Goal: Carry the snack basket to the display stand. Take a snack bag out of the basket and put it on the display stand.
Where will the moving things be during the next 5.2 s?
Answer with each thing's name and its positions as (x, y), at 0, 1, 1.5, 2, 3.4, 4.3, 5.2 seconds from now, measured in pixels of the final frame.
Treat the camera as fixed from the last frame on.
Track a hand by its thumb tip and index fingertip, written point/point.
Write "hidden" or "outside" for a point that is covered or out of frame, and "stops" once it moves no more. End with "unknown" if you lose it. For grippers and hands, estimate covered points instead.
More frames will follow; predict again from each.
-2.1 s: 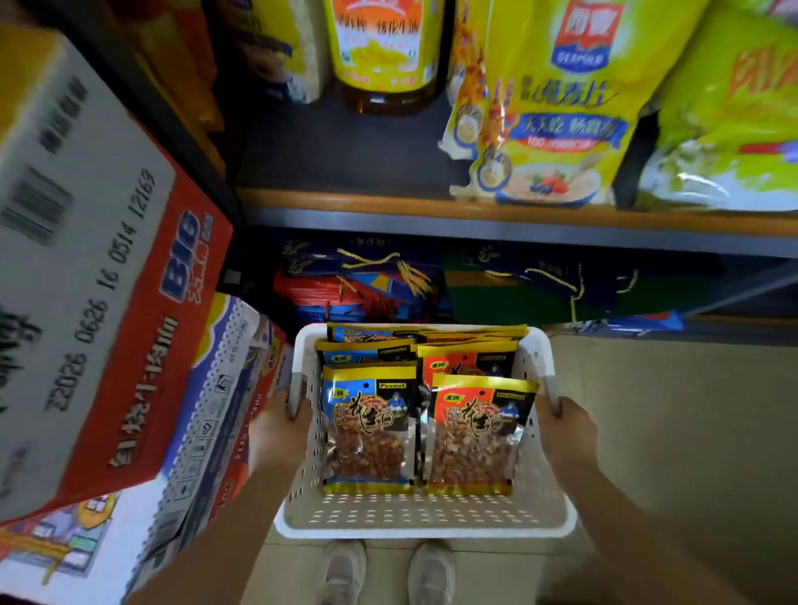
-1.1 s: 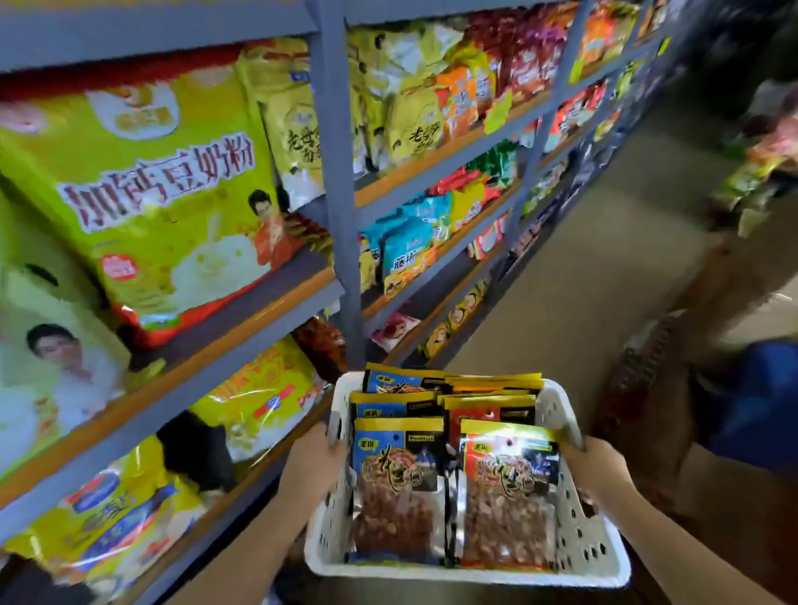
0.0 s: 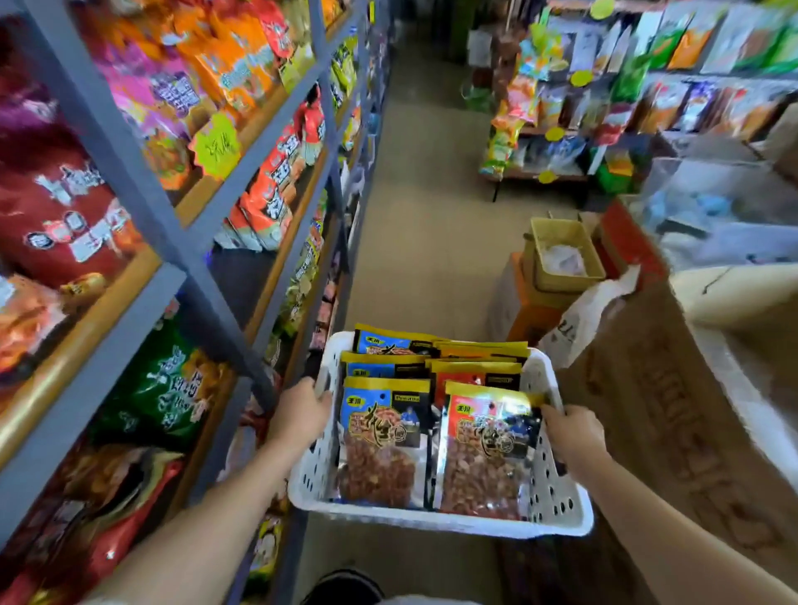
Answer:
white plastic basket: (439, 437) (473, 98) (505, 67) (591, 62) (609, 195) (614, 190) (614, 190)
blue peanut bag: (380, 444) (451, 122) (488, 89) (572, 85) (596, 205) (593, 209) (649, 84)
red peanut bag: (486, 452) (490, 116) (517, 85) (597, 83) (610, 213) (610, 222) (693, 64)
blue peanut bag: (384, 367) (453, 116) (496, 88) (585, 84) (607, 204) (597, 210) (597, 210)
red peanut bag: (474, 373) (492, 112) (526, 89) (612, 91) (620, 218) (607, 227) (607, 227)
left hand: (326, 388)/(318, 400) (430, 121)/(426, 125) (475, 91)/(472, 95) (563, 88)/(558, 93) (592, 200)/(590, 202) (594, 210)/(599, 209) (638, 96)/(646, 86)
right hand: (545, 405)/(544, 428) (523, 136)/(523, 136) (549, 107)/(545, 109) (626, 105)/(621, 104) (622, 231)/(620, 230) (610, 229)/(607, 229) (698, 80)/(702, 79)

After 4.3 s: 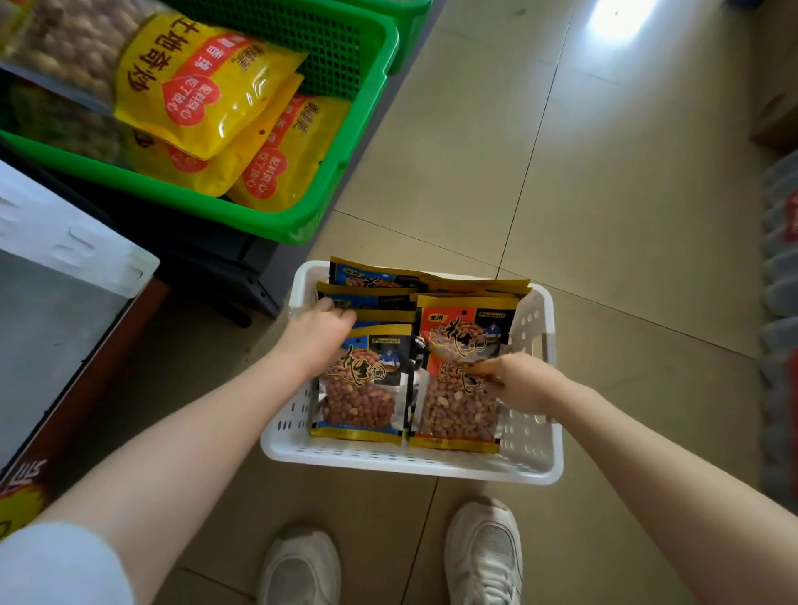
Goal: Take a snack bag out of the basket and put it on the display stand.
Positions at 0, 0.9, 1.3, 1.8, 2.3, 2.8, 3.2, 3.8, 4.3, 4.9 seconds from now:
blue peanut bag: (372, 318) (372, 318) (372, 318) (372, 318) (372, 318) (372, 318) (372, 318) (372, 318) (372, 318) (379, 377)

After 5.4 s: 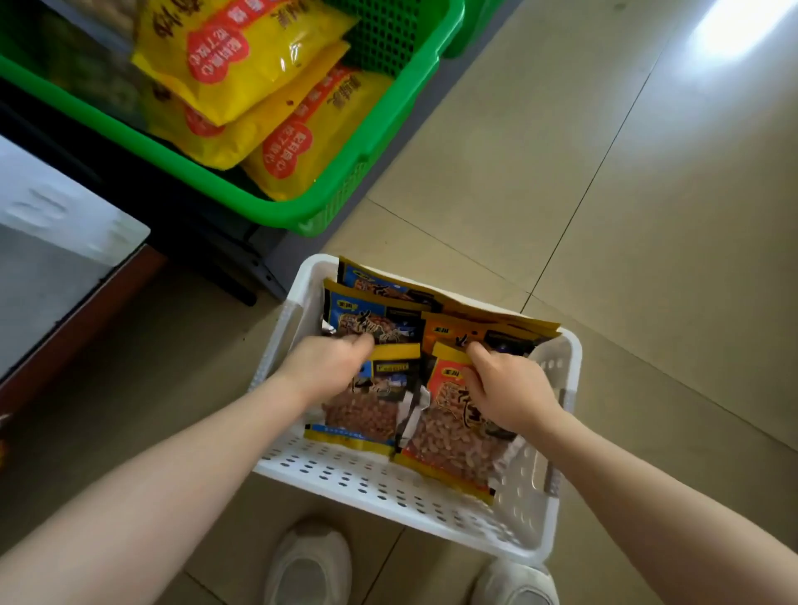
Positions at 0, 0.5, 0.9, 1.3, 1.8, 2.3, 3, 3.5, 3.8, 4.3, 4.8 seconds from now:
blue peanut bag: (364, 397) (271, 298) hidden hidden hidden hidden hidden hidden hidden hidden hidden
red peanut bag: (458, 422) outside hidden hidden hidden hidden hidden hidden hidden hidden hidden
blue peanut bag: (372, 317) (372, 317) (372, 317) (372, 317) (372, 317) (372, 317) (372, 317) (372, 317) (372, 317) (368, 367) (358, 384)
orange peanut bag: (468, 334) (468, 334) (468, 334) (468, 334) (468, 334) (468, 334) (468, 334) (468, 334) (468, 334) (449, 423) (447, 400)
left hand: (349, 365)/(350, 357) (214, 282)/(209, 254) unknown

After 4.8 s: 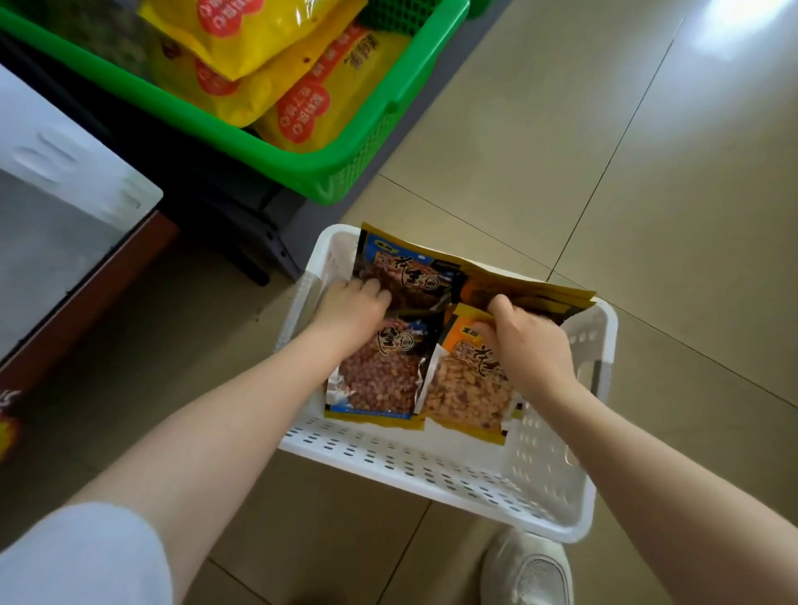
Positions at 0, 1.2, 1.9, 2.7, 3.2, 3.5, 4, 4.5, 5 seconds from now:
blue peanut bag: (405, 274) (405, 274) (405, 274) (405, 274) (405, 274) (405, 274) (405, 274) (405, 274) (398, 342)
orange peanut bag: hidden (495, 359) (495, 359) (495, 359) (495, 359) (495, 359) (495, 359) (495, 359) (484, 382)

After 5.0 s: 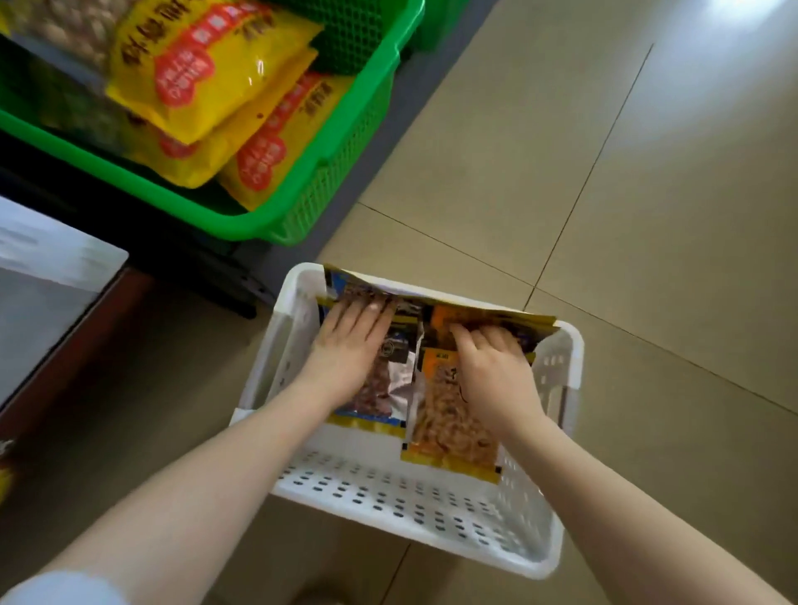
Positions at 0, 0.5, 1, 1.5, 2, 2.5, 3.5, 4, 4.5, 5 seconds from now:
blue peanut bag: (372, 372) (363, 409) hidden hidden hidden hidden hidden hidden hidden hidden
blue peanut bag: (368, 291) (368, 291) (368, 291) (368, 291) (368, 291) (368, 291) (368, 291) (368, 291) (389, 310) (381, 339)
pair of orange peanut bags: (493, 324) (493, 324) (493, 324) (493, 324) (493, 324) (493, 324) (493, 324) (493, 324) (455, 351) (454, 374)
left hand: (357, 346)/(370, 318) (348, 367)/(369, 347) unknown
right hand: (472, 379)/(461, 343) (491, 366)/(465, 344) unknown

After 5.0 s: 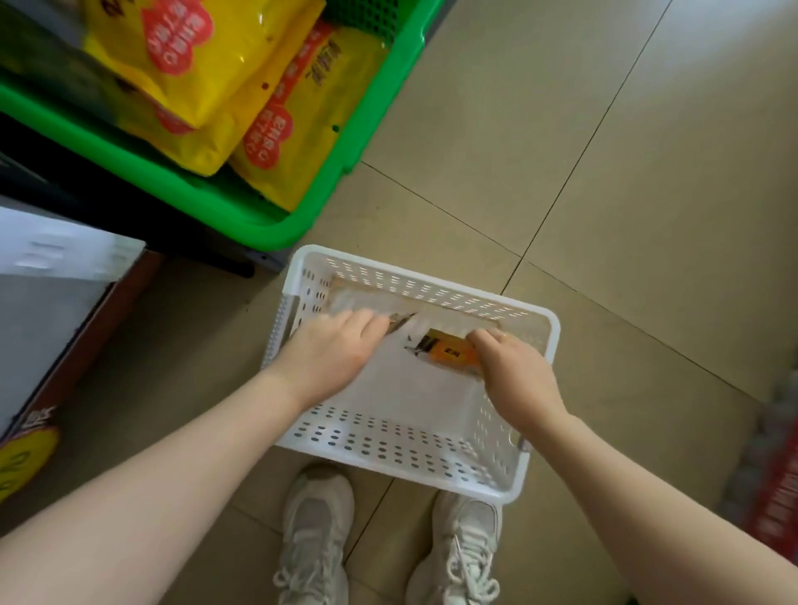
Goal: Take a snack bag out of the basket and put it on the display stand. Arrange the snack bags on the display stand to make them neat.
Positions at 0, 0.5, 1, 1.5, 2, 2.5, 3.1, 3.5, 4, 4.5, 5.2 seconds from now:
blue peanut bag: (389, 324) (330, 423) hidden hidden hidden hidden hidden hidden hidden hidden hidden
pair of orange peanut bags: (449, 351) (579, 409) hidden hidden hidden hidden hidden hidden hidden hidden hidden
left hand: (356, 333)/(367, 328) (228, 501)/(210, 500) unknown
right hand: (494, 364)/(474, 347) (665, 398)/(688, 423) unknown

